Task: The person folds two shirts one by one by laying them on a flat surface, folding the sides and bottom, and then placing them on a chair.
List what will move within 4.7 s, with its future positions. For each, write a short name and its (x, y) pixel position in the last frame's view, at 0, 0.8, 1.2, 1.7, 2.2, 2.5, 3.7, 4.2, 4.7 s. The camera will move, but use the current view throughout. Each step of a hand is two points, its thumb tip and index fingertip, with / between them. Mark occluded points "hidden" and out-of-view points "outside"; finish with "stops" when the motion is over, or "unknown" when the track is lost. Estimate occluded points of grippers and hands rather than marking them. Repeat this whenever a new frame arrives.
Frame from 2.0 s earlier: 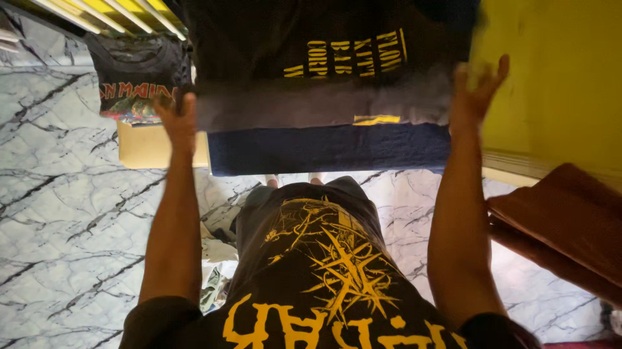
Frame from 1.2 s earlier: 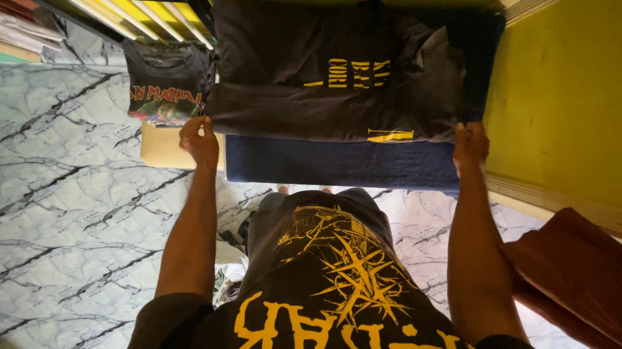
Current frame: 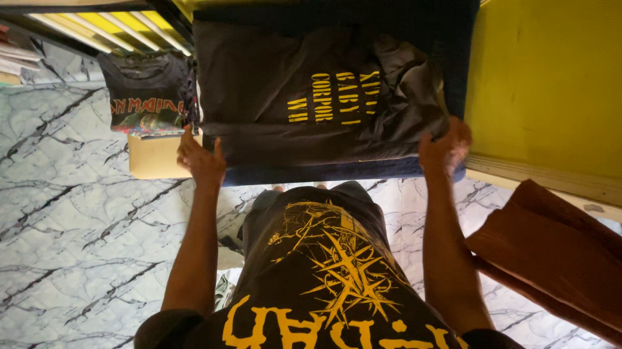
black Nirvana T-shirt with yellow print: (321, 97) (324, 96) (321, 94) (318, 94) (321, 94) (319, 94) (308, 97) stops
left hand: (219, 139)/(189, 128) (289, 151)/(237, 115) (290, 149)/(238, 112) (290, 149)/(239, 113) (285, 147)/(234, 113) (228, 78)/(219, 65) (178, 41)/(182, 48) (185, 43)/(180, 40) (190, 52)/(182, 44)
right hand: (431, 131)/(451, 121) (371, 120)/(403, 102) (371, 119)/(402, 98) (372, 117)/(403, 98) (368, 120)/(399, 98) (389, 102)/(398, 99) (396, 28)/(409, 38) (369, 25)/(373, 21) (399, 4)/(411, 2)

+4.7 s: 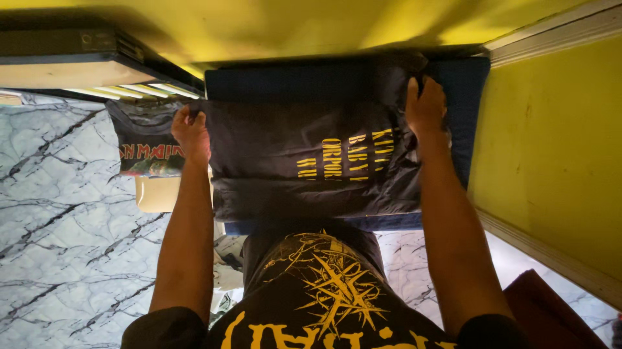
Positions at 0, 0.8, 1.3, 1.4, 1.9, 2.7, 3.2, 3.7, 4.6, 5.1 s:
black Nirvana T-shirt with yellow print: (319, 157) (331, 159) (330, 162) (331, 160) (328, 155) (338, 157) (339, 156) (337, 155) (338, 155) (343, 155)
left hand: (204, 113)/(196, 106) (206, 113)/(201, 107) (201, 112)/(191, 104) (198, 111)/(186, 102) (263, 153)/(260, 144) (418, 182)/(421, 157) (419, 176)/(421, 157) (403, 159)/(399, 156) (389, 189)/(403, 180) (396, 203)/(404, 192)
right hand: (413, 81)/(425, 77) (425, 121)/(426, 126) (449, 109)/(457, 109) (461, 98)/(472, 96) (451, 116)/(459, 111) (435, 140)/(442, 134) (443, 135)/(446, 135) (447, 136)/(450, 134) (459, 202)/(456, 195) (433, 197)/(446, 187)

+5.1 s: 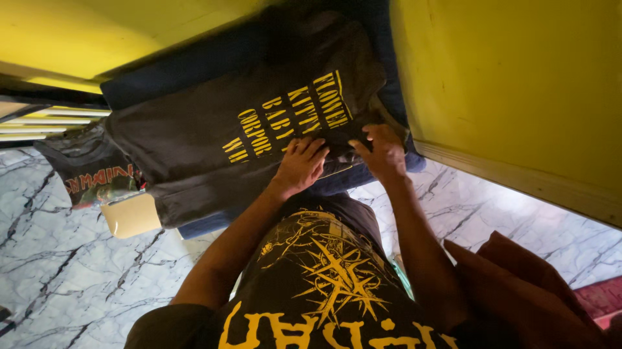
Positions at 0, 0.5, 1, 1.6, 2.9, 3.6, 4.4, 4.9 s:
black Nirvana T-shirt with yellow print: (260, 128) (257, 129) (254, 128) (253, 134) (248, 151) (257, 153) stops
left hand: (324, 162)/(327, 147) (260, 133)/(234, 109) (242, 134)/(213, 114) (135, 124)/(112, 101) (122, 197)/(113, 194) (136, 156)/(133, 153) (134, 157)/(126, 160) (135, 157)/(130, 161)
right hand: (354, 143)/(365, 129) (372, 70)/(385, 64) (373, 51)/(389, 40) (300, 2)/outside (388, 151)/(385, 144) (374, 141)/(384, 130) (375, 121)/(390, 112) (374, 59)/(382, 64)

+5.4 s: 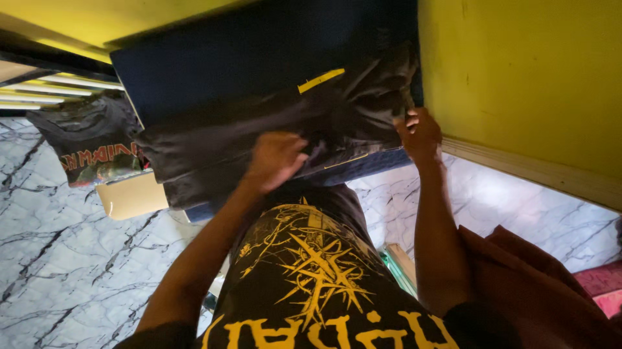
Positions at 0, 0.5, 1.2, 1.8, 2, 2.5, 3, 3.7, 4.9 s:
black Nirvana T-shirt with yellow print: (282, 131) (283, 133) (288, 130) (291, 132) (290, 131) (281, 140) (270, 142) (268, 140) (275, 139)
left hand: (305, 161)/(304, 141) (351, 150)/(354, 136) (335, 118)/(335, 121) (337, 137)/(338, 125) (320, 146)/(314, 117) (164, 154)/(130, 143) (147, 160)/(137, 167) (143, 138)/(131, 126) (233, 97)/(231, 94)
right hand: (396, 121)/(410, 112) (408, 135)/(398, 116) (396, 101)/(403, 107) (354, 124)/(366, 106) (336, 138)/(353, 107) (320, 138)/(343, 108) (188, 159)/(198, 123) (285, 85)/(282, 70) (258, 143)/(255, 139)

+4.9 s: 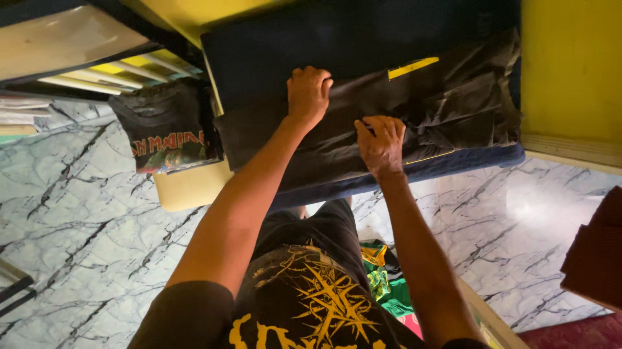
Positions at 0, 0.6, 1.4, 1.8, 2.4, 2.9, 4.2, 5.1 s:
black Nirvana T-shirt with yellow print: (374, 124) (379, 120) (377, 124) (369, 127) (360, 132) (367, 136) (416, 111) (418, 109)
left hand: (330, 80)/(328, 76) (344, 72)/(338, 66) (251, 142)/(217, 132) (246, 156)/(232, 157) (241, 156)/(234, 166) (273, 154)/(263, 149) (311, 100)/(296, 85) (376, 75)/(369, 76)
right hand: (358, 127)/(357, 122) (365, 128)/(368, 114) (291, 160)/(301, 126) (359, 162)/(388, 135) (298, 158)/(309, 129) (284, 132)/(273, 136) (388, 121)/(393, 112) (392, 158)/(399, 157)

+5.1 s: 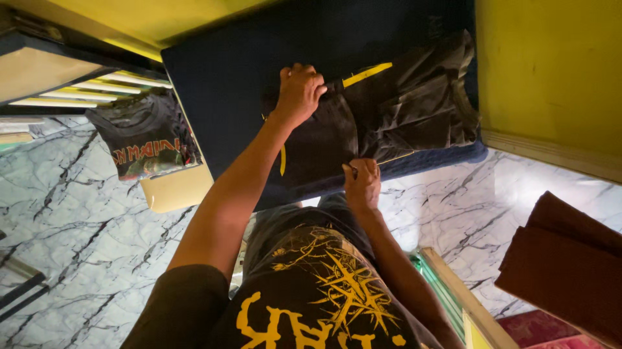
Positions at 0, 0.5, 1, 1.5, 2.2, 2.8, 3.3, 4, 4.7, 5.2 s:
black Nirvana T-shirt with yellow print: (367, 118) (369, 118) (368, 119) (374, 118) (426, 108) (429, 103) (416, 49) (302, 104) (305, 108) (306, 103)
left hand: (325, 87)/(320, 87) (324, 79)/(320, 79) (267, 101)/(257, 113) (282, 113)/(272, 95) (438, 59)/(428, 57) (472, 62)/(462, 18) (372, 37)/(368, 22) (266, 161)/(261, 152) (262, 129)/(249, 127) (247, 63)/(254, 81)
right hand: (345, 166)/(352, 165) (352, 169)/(361, 167) (277, 190)/(293, 177) (294, 185)/(298, 178) (457, 153)/(459, 151) (461, 127)/(489, 129) (464, 96)/(480, 80) (357, 138)/(361, 125) (359, 108)/(366, 99) (344, 37)/(345, 46)

